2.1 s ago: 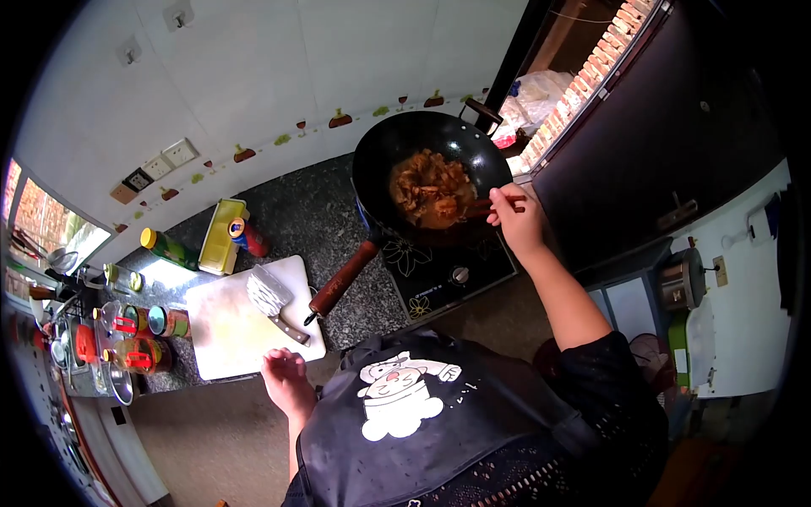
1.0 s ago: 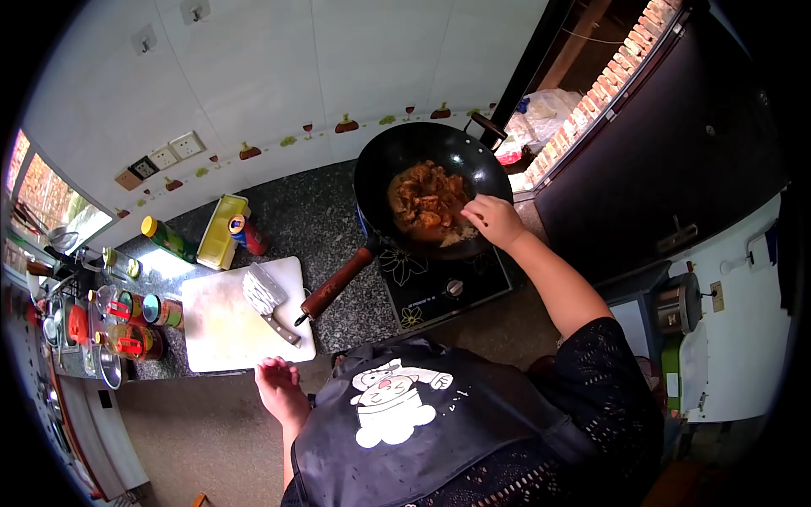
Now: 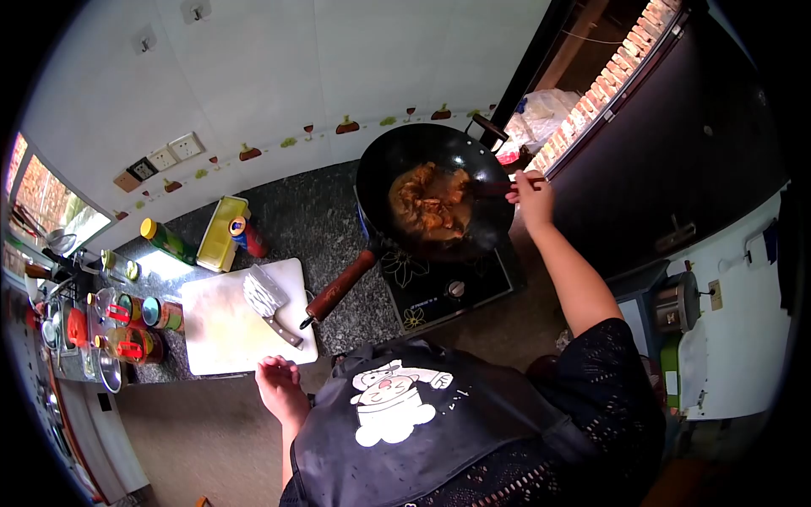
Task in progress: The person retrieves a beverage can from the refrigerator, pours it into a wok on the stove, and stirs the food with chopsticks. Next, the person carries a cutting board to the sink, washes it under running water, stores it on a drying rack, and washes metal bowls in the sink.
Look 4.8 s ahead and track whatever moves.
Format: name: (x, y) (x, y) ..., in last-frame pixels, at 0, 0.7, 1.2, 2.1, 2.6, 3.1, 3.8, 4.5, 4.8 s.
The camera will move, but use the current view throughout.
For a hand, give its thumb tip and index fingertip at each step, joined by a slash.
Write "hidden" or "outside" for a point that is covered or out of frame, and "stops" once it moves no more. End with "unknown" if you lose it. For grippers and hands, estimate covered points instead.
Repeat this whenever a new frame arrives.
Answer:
pair of long red-brown chopsticks: (499, 189) (483, 212) (487, 201) (486, 186) (463, 203) (482, 241) (441, 198) (439, 177) (440, 180)
left hand: (256, 365)/(272, 363) (259, 356)/(275, 355) (254, 363)/(270, 362) (255, 356)/(271, 355) (254, 352)/(270, 351) (265, 334)/(281, 336) (261, 344)/(277, 345) (259, 359)/(275, 358) (260, 352)/(278, 352)
right hand: (518, 171)/(516, 180) (485, 215)/(491, 217) (507, 197)/(507, 199) (512, 166)/(514, 172) (473, 197)/(476, 198) (499, 236)/(500, 242) (454, 177)/(456, 183) (449, 156)/(451, 164) (440, 158)/(442, 163)

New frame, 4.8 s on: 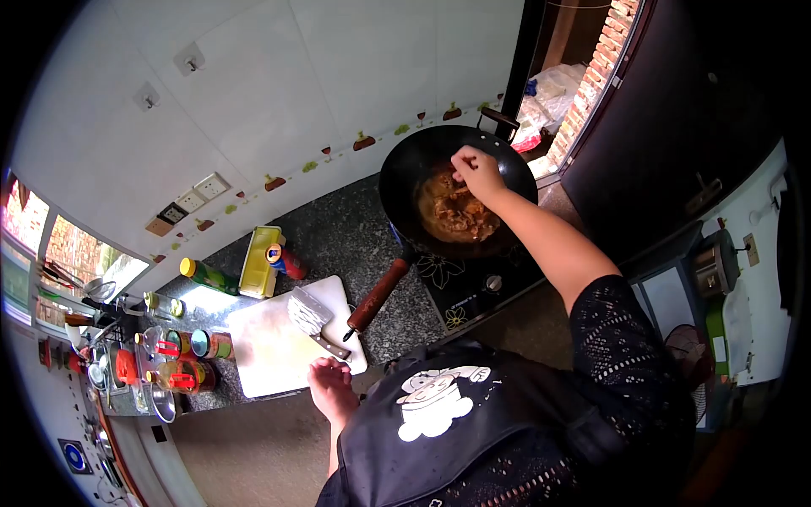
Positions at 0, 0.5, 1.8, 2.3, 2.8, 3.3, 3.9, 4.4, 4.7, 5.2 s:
pair of long red-brown chopsticks: (457, 180) (465, 189) (501, 197) (510, 181) (489, 160) (487, 193) (482, 244) (464, 288) (441, 304) (459, 295)
left hand: (308, 367)/(324, 365) (309, 363)/(325, 362) (312, 364)/(328, 363) (315, 359)/(333, 358) (314, 364)/(331, 364) (309, 368)/(326, 368) (302, 367)/(318, 366) (293, 371)/(310, 373) (286, 399)/(297, 398) (314, 464)/(329, 460)
right hand: (453, 159)/(457, 163) (468, 174)/(472, 175) (502, 172)/(503, 178) (499, 169)/(500, 174) (481, 150)/(483, 152) (469, 158)/(470, 165) (501, 282)/(496, 275) (481, 316)/(476, 310) (450, 329)/(451, 329) (464, 333)/(468, 327)

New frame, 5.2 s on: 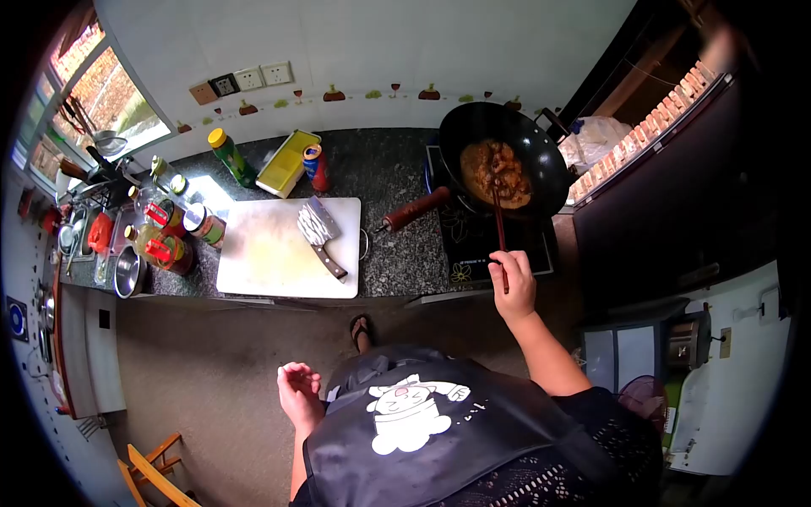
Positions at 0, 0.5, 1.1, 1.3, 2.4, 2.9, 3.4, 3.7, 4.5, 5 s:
pair of long red-brown chopsticks: (499, 226) (519, 247) (295, 333) (261, 321) (341, 221) (361, 233) (388, 252) (387, 252) (401, 256) (387, 250)
left hand: (278, 368)/(296, 368) (280, 399)/(299, 398) (196, 425)/(210, 424) (178, 438)/(190, 437) (160, 368)/(172, 367) (158, 343)/(171, 344) (165, 346)/(177, 349) (166, 351)/(178, 353) (169, 350)/(182, 353) (163, 353)/(177, 354)
right hand: (493, 263)/(497, 260) (489, 277)/(498, 281) (294, 387)/(301, 371) (265, 375)/(277, 352) (335, 250)/(339, 250) (358, 267)/(359, 262) (393, 295)/(392, 264) (395, 293)/(391, 263) (413, 287)/(420, 268) (399, 279)/(409, 260)

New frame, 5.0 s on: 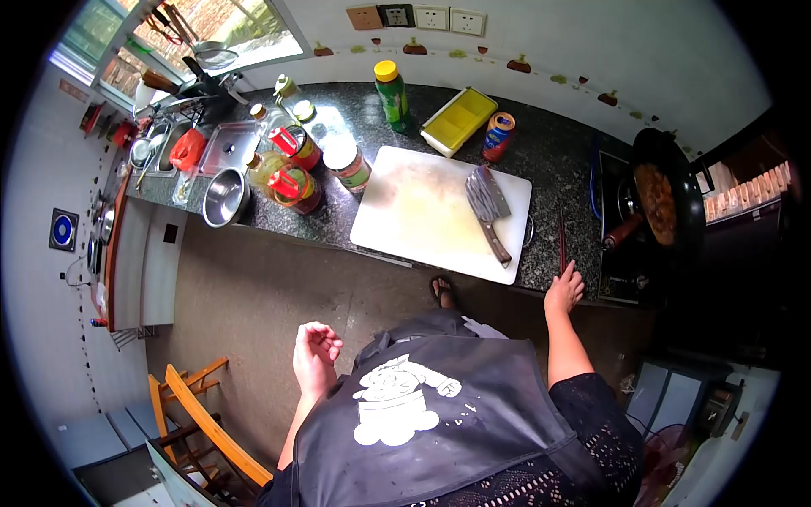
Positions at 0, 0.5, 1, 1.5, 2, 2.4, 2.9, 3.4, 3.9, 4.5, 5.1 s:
cleaver with wooden handle: (488, 205) (474, 206) (364, 247) (268, 341) (215, 415) (187, 399) (135, 372) (100, 280) (100, 214) (106, 179) (112, 171)
white plastic cutting board: (441, 212) (441, 212) (449, 210) (448, 230) (342, 356) (213, 345) (139, 255) (130, 192) (139, 158) (144, 158) (146, 171)
left hand: (299, 326)/(320, 329) (394, 279)/(399, 278) (373, 259)/(376, 261) (273, 358)/(278, 356) (215, 430)/(219, 429) (184, 406)/(187, 405) (137, 373)/(139, 372) (99, 284)/(99, 285) (97, 219)/(97, 220) (100, 185)/(100, 185) (104, 178)/(104, 179)
right hand: (557, 278)/(572, 263) (469, 251)/(478, 235) (514, 214)/(521, 197) (509, 291)/(504, 277) (345, 445)/(343, 433) (175, 377)/(178, 364) (109, 263)/(111, 262) (100, 209)/(107, 204) (111, 167)/(115, 163) (117, 168)/(121, 165) (120, 184)/(124, 179)

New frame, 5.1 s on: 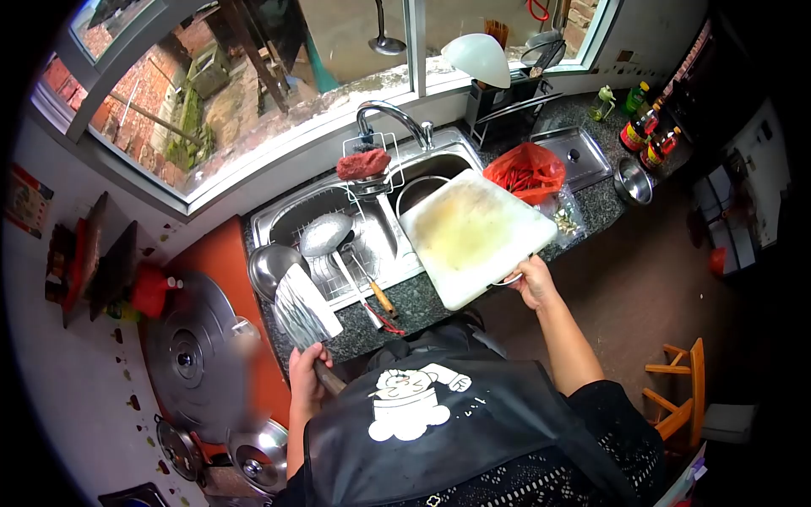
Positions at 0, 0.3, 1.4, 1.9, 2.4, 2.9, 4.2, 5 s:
cleaver with wooden handle: (307, 318) (337, 297) (466, 208) (447, 174) (440, 178) (421, 183) (462, 172) (497, 159)
white plastic cutting board: (475, 237) (479, 227) (484, 220) stops
left hand: (318, 345)/(318, 349) (348, 325)/(348, 331) (476, 216)/(490, 224) (351, 171)/(337, 161) (350, 177)/(345, 172) (430, 186)/(434, 176) (416, 199)/(419, 199) (447, 226)/(445, 230)
right hand: (517, 265)/(510, 251) (527, 252)/(520, 240) (501, 236)/(490, 214) (475, 194)/(462, 173) (468, 193)/(456, 179) (455, 186)/(438, 186) (487, 190)/(488, 182) (521, 194)/(525, 182)

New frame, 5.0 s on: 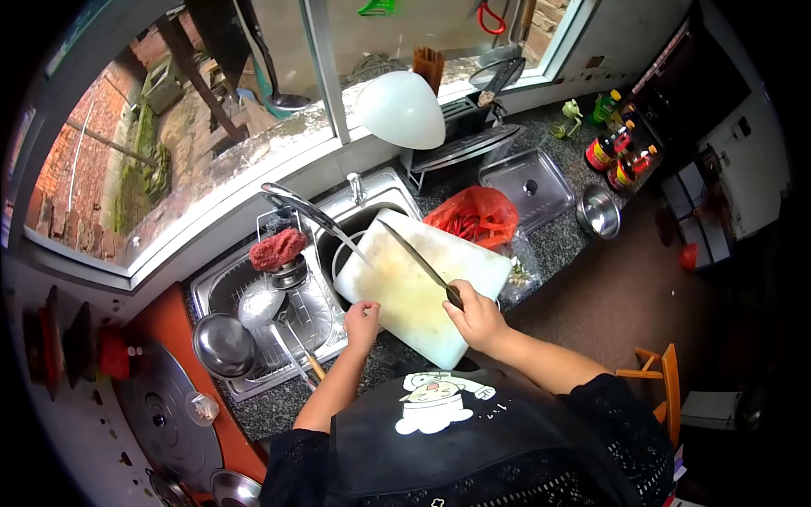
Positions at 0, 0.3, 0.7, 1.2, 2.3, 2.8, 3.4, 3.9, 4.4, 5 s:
cleaver with wooden handle: (419, 260) (463, 261) (629, 156) (522, 109) (457, 89) hidden hidden hidden hidden hidden
white plastic cutting board: (419, 286) (419, 286) (419, 286) (419, 286) (419, 286) (419, 286) (419, 286) (431, 283) (426, 273) (421, 264)
left hand: (377, 306)/(375, 308) (379, 311)/(379, 312) (374, 322)/(375, 323) (359, 334)/(360, 335) (371, 349)/(372, 348) (368, 350)/(371, 349) (331, 228)/(342, 219) (333, 221)/(348, 216) (462, 240)/(470, 220) (360, 222)/(379, 222)
right hand: (447, 306)/(454, 286) (501, 285)/(494, 282) (597, 184)/(589, 209) (566, 120)/(563, 110) (466, 71)/(464, 74) (447, 103)/(441, 102) (530, 216)/(529, 216) (485, 311)/(472, 290) (475, 277)/(463, 261) (455, 269)/(441, 252)

